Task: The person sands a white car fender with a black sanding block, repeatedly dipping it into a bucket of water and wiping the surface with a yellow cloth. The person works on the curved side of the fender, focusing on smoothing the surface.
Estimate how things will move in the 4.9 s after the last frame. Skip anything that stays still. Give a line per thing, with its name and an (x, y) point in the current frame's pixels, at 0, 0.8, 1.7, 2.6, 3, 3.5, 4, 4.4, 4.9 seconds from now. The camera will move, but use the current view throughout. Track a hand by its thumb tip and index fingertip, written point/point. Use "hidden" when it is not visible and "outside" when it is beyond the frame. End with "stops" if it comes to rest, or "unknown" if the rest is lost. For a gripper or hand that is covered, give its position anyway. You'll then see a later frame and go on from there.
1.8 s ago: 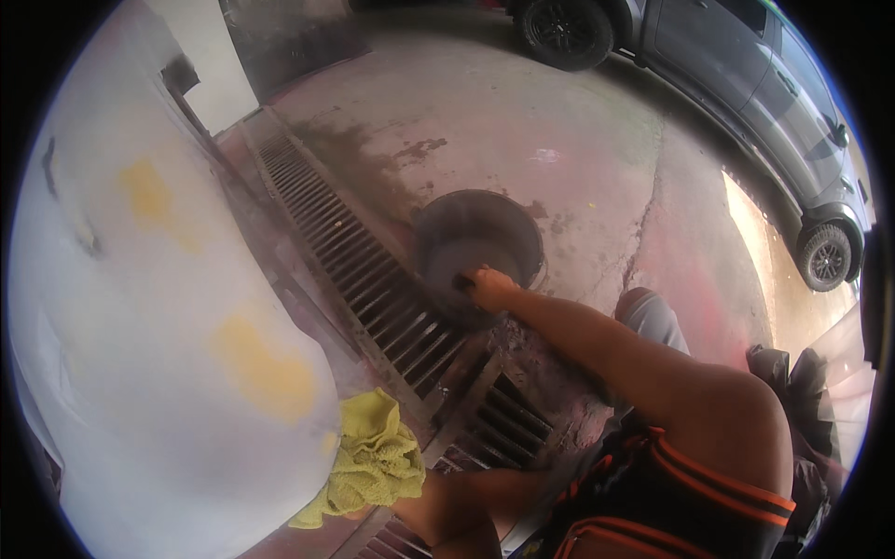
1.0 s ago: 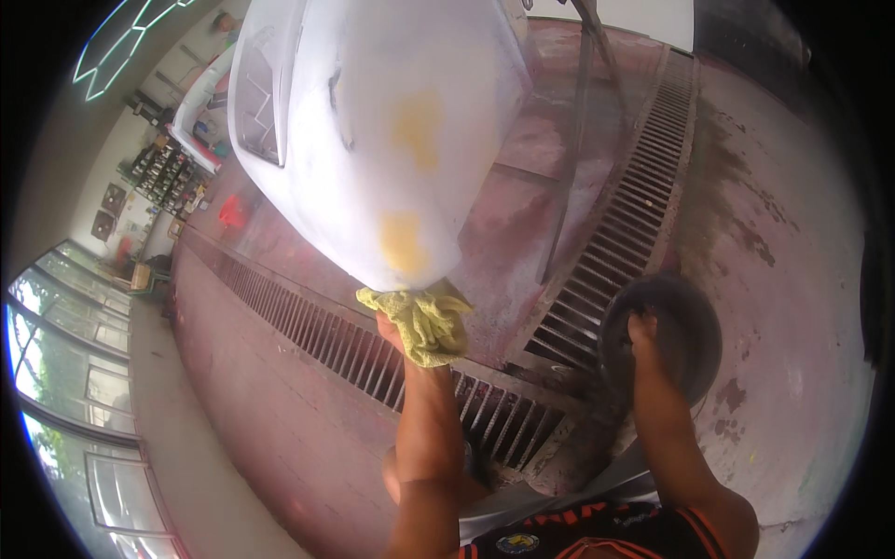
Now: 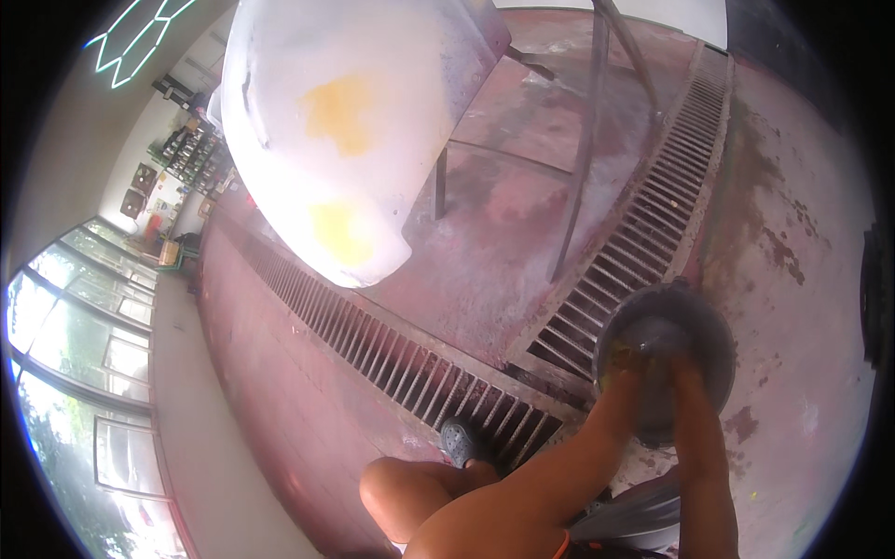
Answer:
yellow cloth: (626, 358) hidden (343, 277) (307, 250) outside (502, 304) (438, 338) (421, 322) (401, 319)
black sanding block: hidden hidden hidden hidden hidden hidden (684, 298) (470, 148) (378, 113)
right hand: (672, 370)/(674, 360) (672, 374)/(674, 362) (677, 373)/(675, 361) (672, 370)/(670, 361) (676, 373)/(674, 363) (679, 359)/(681, 347) (677, 310)/(695, 291) (457, 184)/(475, 106) (378, 152)/(363, 87)

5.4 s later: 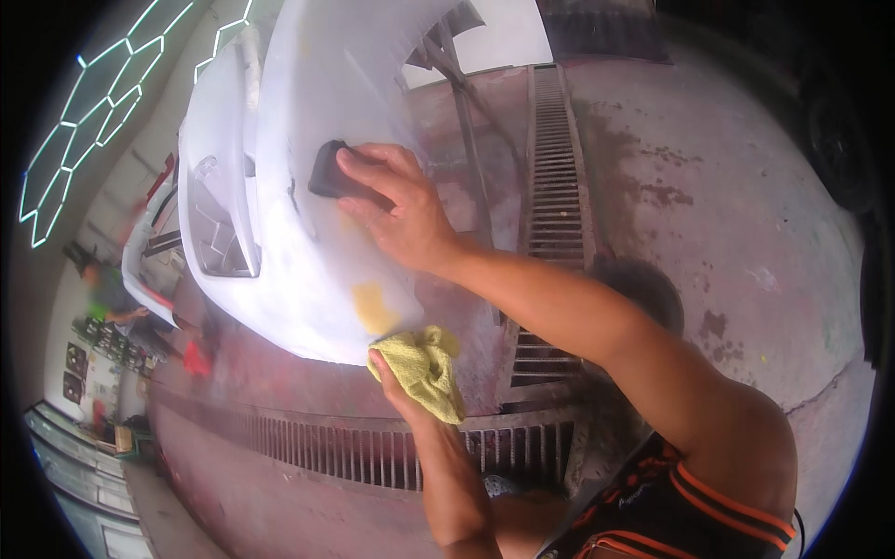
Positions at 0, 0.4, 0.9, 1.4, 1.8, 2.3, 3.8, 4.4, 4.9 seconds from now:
black sanding block: (343, 173) (349, 143) (363, 176) (398, 255) (386, 204) (358, 191) (398, 248) (367, 195) (370, 196)
right hand: (349, 219)/(340, 164) (345, 192)/(347, 139) (365, 224)/(368, 170) (383, 258)/(385, 211) (375, 229)/(375, 181) (359, 237)/(354, 185) (389, 267)/(382, 221) (362, 233)/(352, 186) (364, 222)/(350, 183)

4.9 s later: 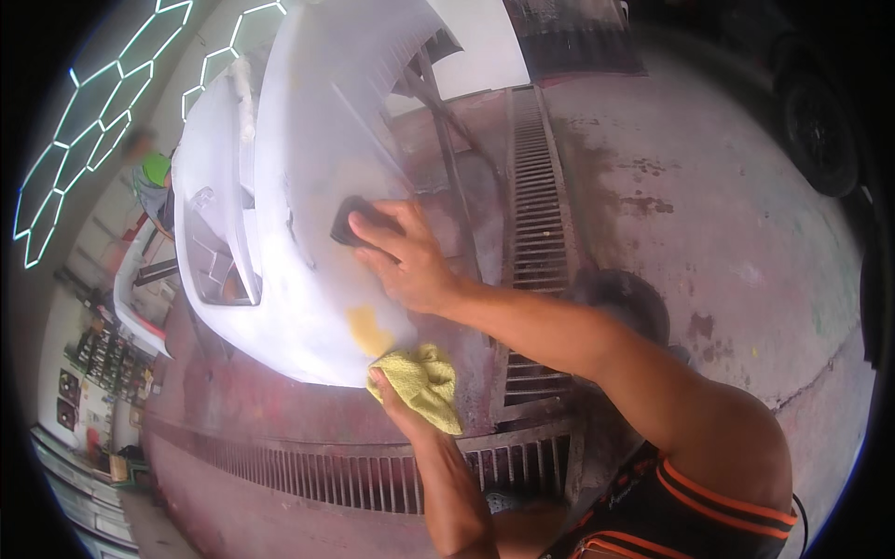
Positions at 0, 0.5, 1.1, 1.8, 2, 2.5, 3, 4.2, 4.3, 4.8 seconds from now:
black sanding block: (362, 225) (344, 186) (350, 189) (363, 242) (349, 199) (365, 227) (362, 236) (372, 219) (374, 242) (378, 252)
right hand: (357, 250)/(344, 213) (350, 226)/(336, 189) (354, 229)/(339, 193) (362, 274)/(349, 237) (346, 227)/(337, 187) (363, 258)/(353, 217) (356, 262)/(347, 220) (371, 254)/(361, 214) (373, 271)/(362, 236) (376, 283)/(361, 248)

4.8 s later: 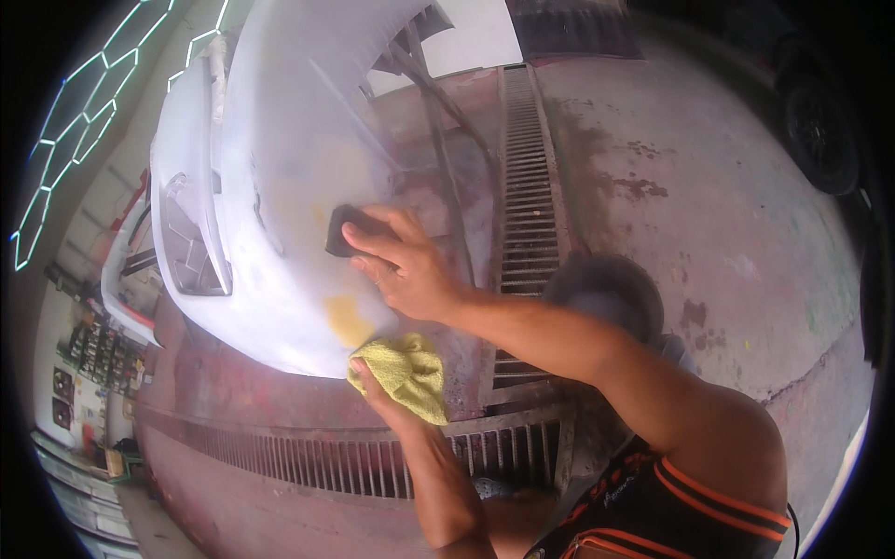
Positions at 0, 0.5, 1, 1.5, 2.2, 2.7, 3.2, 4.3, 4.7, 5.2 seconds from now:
black sanding block: (357, 233) (381, 261) (330, 199) (332, 212) (374, 265) (348, 226) (331, 191) (351, 257) (329, 185) (320, 169)
right hand: (355, 266)/(338, 229) (376, 287)/(360, 257) (326, 224)/(309, 182) (327, 240)/(322, 198) (378, 294)/(360, 264) (353, 245)/(322, 214) (342, 216)/(313, 185) (364, 260)/(330, 249) (339, 223)/(306, 186) (329, 201)/(298, 161)

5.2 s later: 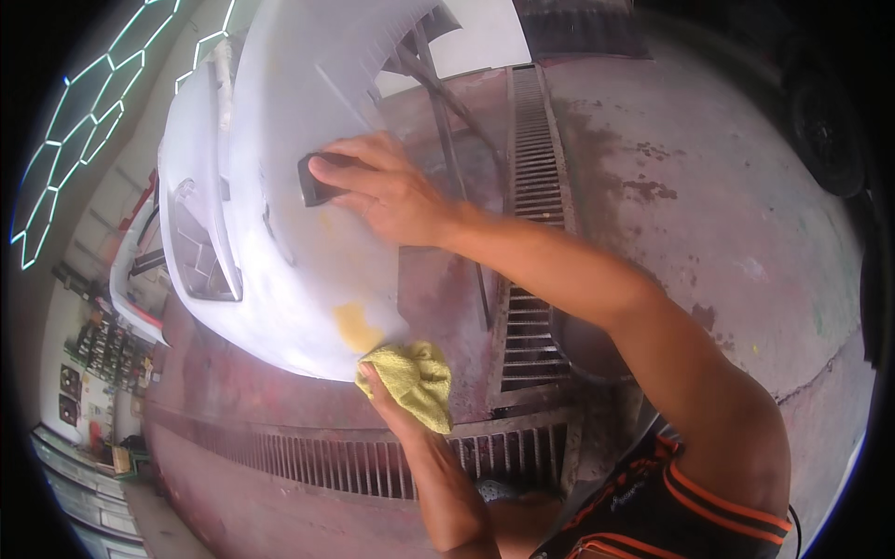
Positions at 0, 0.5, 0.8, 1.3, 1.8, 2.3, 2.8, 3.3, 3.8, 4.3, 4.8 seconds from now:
black sanding block: (327, 179) (344, 163) (323, 189) (370, 241) (368, 245) (380, 253) (360, 235) (358, 231) (350, 219) (357, 266) (378, 264)
right hand: (337, 210)/(305, 172) (347, 199)/(327, 153) (336, 220)/(305, 186) (379, 262)/(348, 239) (379, 263)/(354, 239) (390, 277)/(361, 248) (366, 263)/(343, 221) (357, 253)/(335, 212) (355, 253)/(331, 207) (364, 293)/(341, 258) (378, 289)/(360, 252)

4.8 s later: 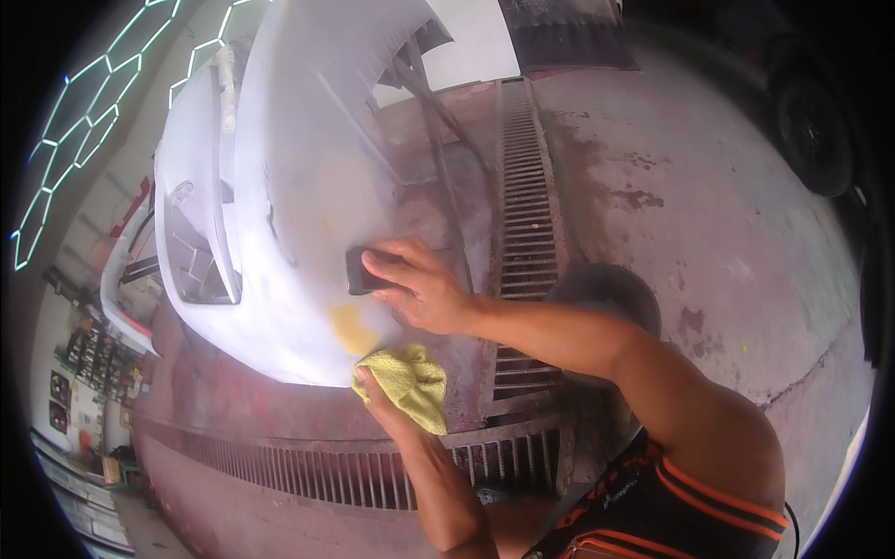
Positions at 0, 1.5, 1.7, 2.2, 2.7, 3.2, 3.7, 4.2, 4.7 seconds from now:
yellow cloth: (406, 386) (386, 421) (389, 429) (393, 420) (394, 418) (409, 389) (471, 387) (518, 352) (582, 336)
black sanding block: (375, 270) (339, 324) (326, 338) (349, 333) (328, 266) (587, 243) (578, 359) (581, 332) (621, 297)
left hand: (355, 365)/(376, 348) (341, 411)/(354, 375) (343, 423)/(360, 376) (348, 413)/(362, 378) (351, 411)/(363, 380) (369, 380)/(388, 361) (456, 377)/(456, 370) (516, 330)/(511, 323) (591, 323)/(575, 310)
right hand: (374, 295)/(357, 257) (360, 332)/(316, 334) (350, 346)/(311, 345) (373, 337)/(335, 341) (339, 287)/(309, 250) (586, 252)/(589, 228) (579, 367)/(573, 354) (585, 340)/(571, 323) (622, 310)/(618, 282)

